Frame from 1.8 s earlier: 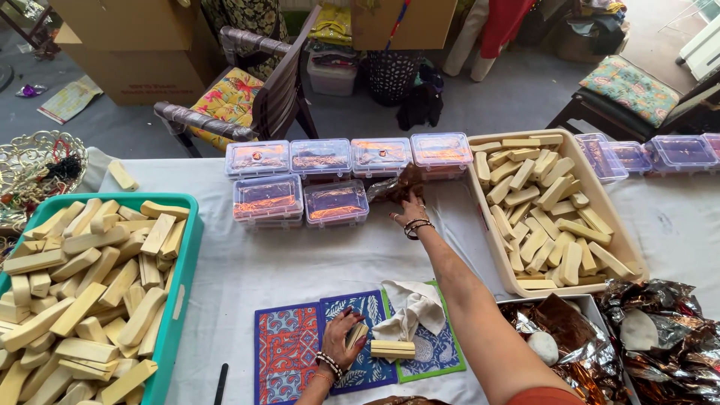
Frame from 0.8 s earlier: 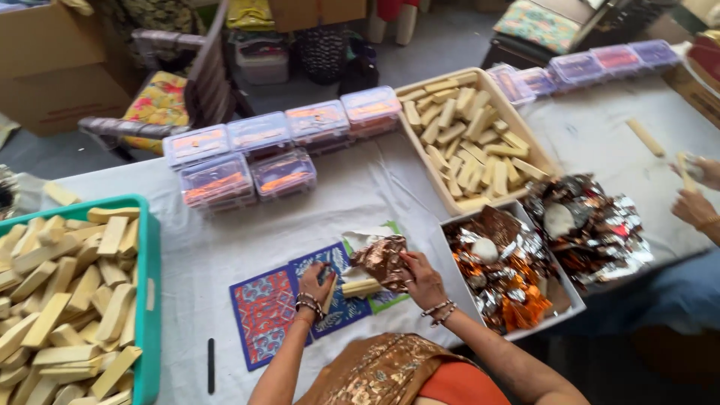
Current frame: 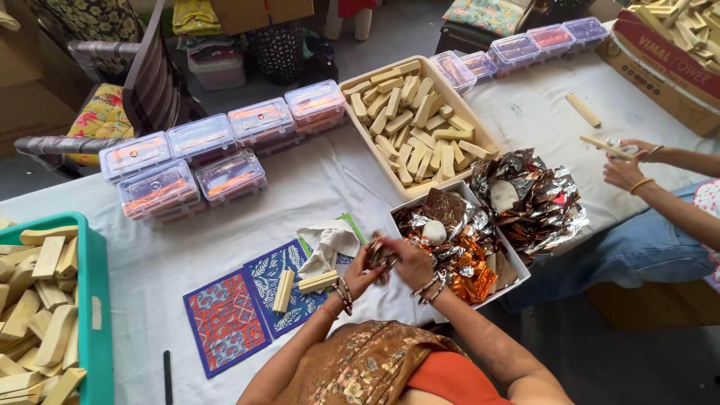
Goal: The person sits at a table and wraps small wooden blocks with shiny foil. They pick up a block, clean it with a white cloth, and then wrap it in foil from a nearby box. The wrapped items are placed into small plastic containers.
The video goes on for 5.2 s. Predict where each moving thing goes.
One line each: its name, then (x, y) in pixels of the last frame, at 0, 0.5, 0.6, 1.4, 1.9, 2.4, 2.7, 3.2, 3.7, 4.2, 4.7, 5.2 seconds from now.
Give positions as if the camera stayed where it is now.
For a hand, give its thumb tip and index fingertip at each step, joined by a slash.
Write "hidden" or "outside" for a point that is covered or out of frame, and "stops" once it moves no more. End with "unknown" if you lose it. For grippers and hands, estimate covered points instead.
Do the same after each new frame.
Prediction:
small stack of wooden blocks: (283, 290) (283, 290) (283, 290) (283, 290) (283, 290) (283, 290) (283, 290) (283, 290) (283, 290) (283, 290) (298, 280) (300, 289)
crumpled copper foil sheet: (380, 254) (410, 230) (413, 232) (423, 236) (435, 235) hidden hidden hidden hidden hidden hidden hidden
round white stone: (434, 232) (436, 233) (436, 234) (439, 237) (449, 207) (420, 219) (429, 213) (418, 219) (417, 223) stops
left hand: (383, 266)/(383, 246) (414, 254)/(408, 228) (422, 253)/(415, 227) (435, 263)/(418, 229) (423, 239)/(419, 221) (430, 255)/(414, 224) (429, 262)/(418, 245) (417, 243)/(412, 235) (415, 257)/(405, 247) (330, 289)/(313, 275) (310, 304)/(299, 276) (311, 303)/(294, 277)
right hand: (390, 255)/(384, 237) (417, 229)/(407, 216) (414, 231)/(409, 221) (438, 252)/(432, 224) (450, 205)/(450, 195) (418, 227)/(418, 205) (422, 216)/(429, 201) (419, 228)/(419, 207) (408, 238)/(403, 220) (434, 199)/(438, 189) (341, 271)/(333, 248) (455, 195)/(470, 184)

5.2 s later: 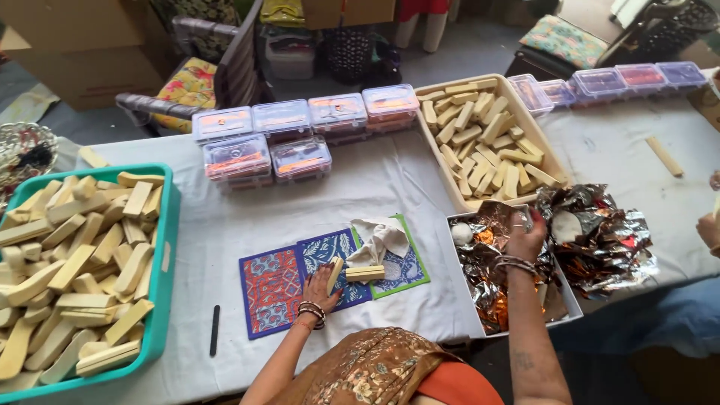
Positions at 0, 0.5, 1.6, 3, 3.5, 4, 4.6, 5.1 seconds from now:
white cloth: (379, 239) (376, 236) (395, 250) (363, 259) (401, 214) (377, 251) (463, 216) (431, 223)
small stack of wooden blocks: (334, 273) (337, 269) (325, 274) hidden (350, 258) (378, 269) (335, 253) (349, 244)
small stack of wooden blocks: (364, 273) (364, 273) (367, 273) hidden (358, 278) (384, 289) (344, 268) (359, 260)
left hand: (343, 289)/(332, 261) (347, 284)/(348, 263) (356, 277)/(357, 272) (381, 268)/(384, 257) (358, 271)/(357, 262) (385, 273)/(387, 269) (350, 266)/(342, 255) (362, 256)/(358, 246)
right hand: (510, 213)/(528, 205) (368, 263)/(363, 242) (406, 266)/(406, 259) (374, 255)/(369, 249) (407, 202)/(411, 198) (381, 238)/(383, 243) (474, 207)/(501, 195) (436, 221)/(435, 214)

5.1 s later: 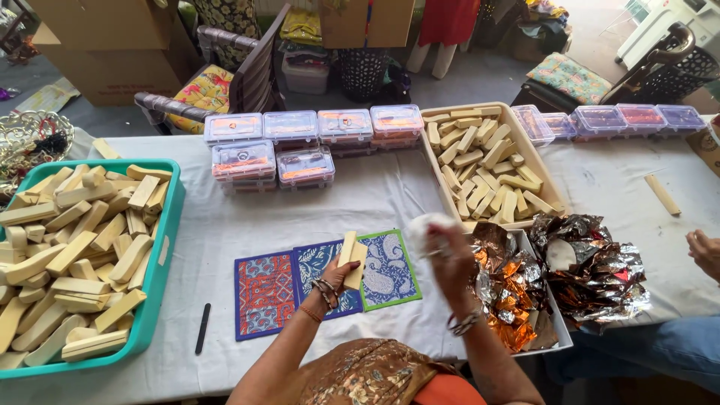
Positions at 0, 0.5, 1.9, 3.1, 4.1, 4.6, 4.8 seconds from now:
white cloth: (429, 233) (378, 264) (369, 260) (388, 248) (388, 251) (395, 266) (380, 274)
small stack of wooden blocks: (347, 250) (373, 278) (327, 239) (374, 279) (323, 267) stops
small stack of wooden blocks: (356, 266) (382, 295) (341, 248) (384, 287) (365, 264) (371, 256) (379, 254)
left hand: (358, 262)/(356, 253) (385, 278)/(385, 269) (340, 246)/(336, 242) (377, 306)/(383, 278) (359, 261)/(359, 270) (365, 258)/(369, 253) (370, 261)/(370, 252)
right hand: (433, 230)/(432, 223) (383, 241)/(380, 242) (370, 265)/(364, 262) (391, 240)/(390, 245) (388, 256)/(389, 251) (417, 247)/(404, 247) (377, 260)/(372, 252)

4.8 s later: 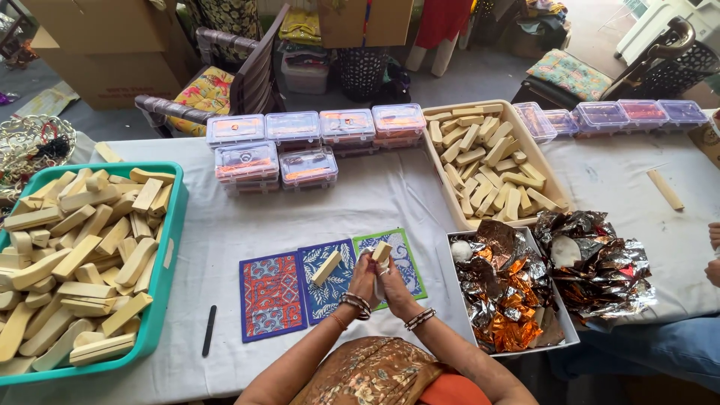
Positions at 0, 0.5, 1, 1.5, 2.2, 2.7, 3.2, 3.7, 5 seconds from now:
white cloth: (382, 273) (390, 275) (374, 262) (404, 265) (399, 249) (406, 254) (385, 282) (390, 245) (408, 281)
small stack of wooden blocks: (326, 268) (326, 268) (326, 268) (330, 261) (338, 267) (343, 271) stops
small stack of wooden blocks: (381, 253) (377, 279) (361, 272) (346, 266) (349, 259) (387, 270) (367, 272) (364, 274) (349, 272)
left hand: (372, 261)/(372, 251) (380, 290)/(378, 261) (384, 273)/(385, 275) (348, 274)/(337, 265) (345, 258)/(343, 259) (378, 271)/(382, 271) (368, 282)/(357, 254) (364, 269)/(364, 272) (346, 281)/(340, 269)
right hand: (380, 260)/(374, 252) (380, 268)/(381, 269) (373, 271)/(375, 266) (394, 285)/(400, 269) (399, 254)/(401, 248) (412, 243)/(402, 248) (373, 275)/(373, 268) (390, 248)/(390, 249) (499, 226)/(487, 215)

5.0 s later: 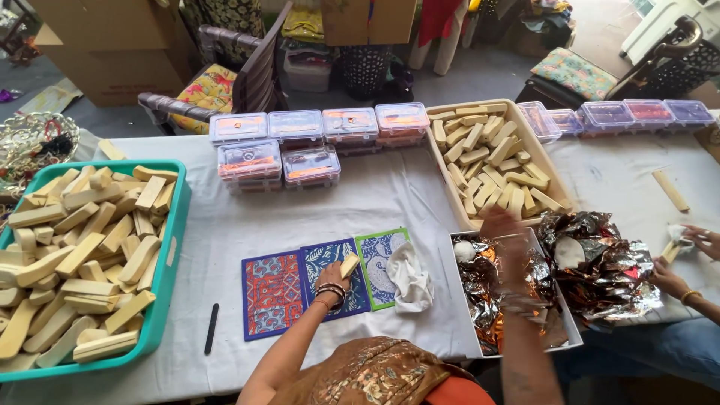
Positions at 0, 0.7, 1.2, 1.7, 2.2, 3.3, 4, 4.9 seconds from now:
white cloth: (409, 278) (429, 260) (432, 271) stops
small stack of wooden blocks: (347, 266) (320, 246) (355, 243) (355, 240) (361, 241) (369, 286) stops
small stack of wooden blocks: (351, 268) (333, 240) (369, 231) (375, 245) (370, 242) (370, 291) stops
left hand: (348, 276)/(341, 264) (334, 251)/(330, 239) (368, 253)/(364, 230) (358, 235)/(364, 226) (374, 249)/(361, 226) (359, 296)/(361, 278) (363, 296)/(358, 277) (363, 293)/(353, 276)
right hand: (503, 225)/(491, 214) (420, 276)/(421, 266) (374, 246)/(369, 234) (382, 245)/(381, 237) (368, 260)/(378, 239) (375, 296)/(374, 276) (375, 292)/(374, 263) (601, 241)/(686, 232)

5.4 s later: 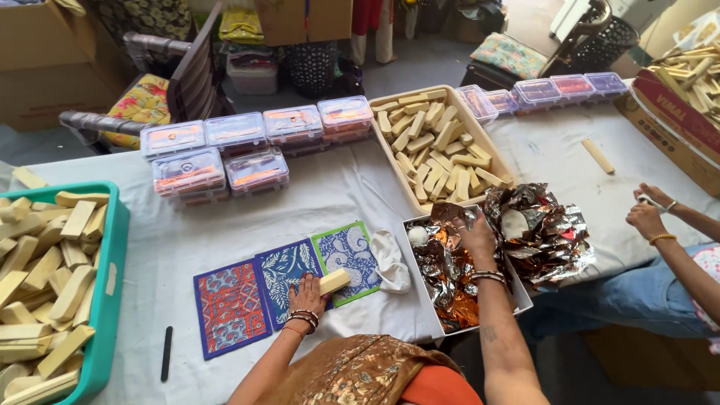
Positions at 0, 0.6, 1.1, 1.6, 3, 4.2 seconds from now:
small stack of wooden blocks: (333, 280) (332, 280) (327, 275) (342, 256) (332, 293) (321, 300)
small stack of wooden blocks: (335, 285) (334, 284) (329, 279) (348, 258) (334, 297) (322, 305)
copper and silver foil sheet: (450, 216) (483, 218) (466, 206) (354, 256) (316, 269) (309, 268)
left hand: (328, 291)/(316, 276) (327, 292)/(315, 277) (323, 288)/(314, 274) (337, 269)/(338, 260) (327, 305)/(316, 286) (324, 309)/(315, 288)
right hand: (456, 221)/(485, 207) (488, 227)/(494, 229) (486, 210)/(492, 212) (360, 246)/(357, 244) (352, 290)/(354, 284) (325, 303)/(319, 279)

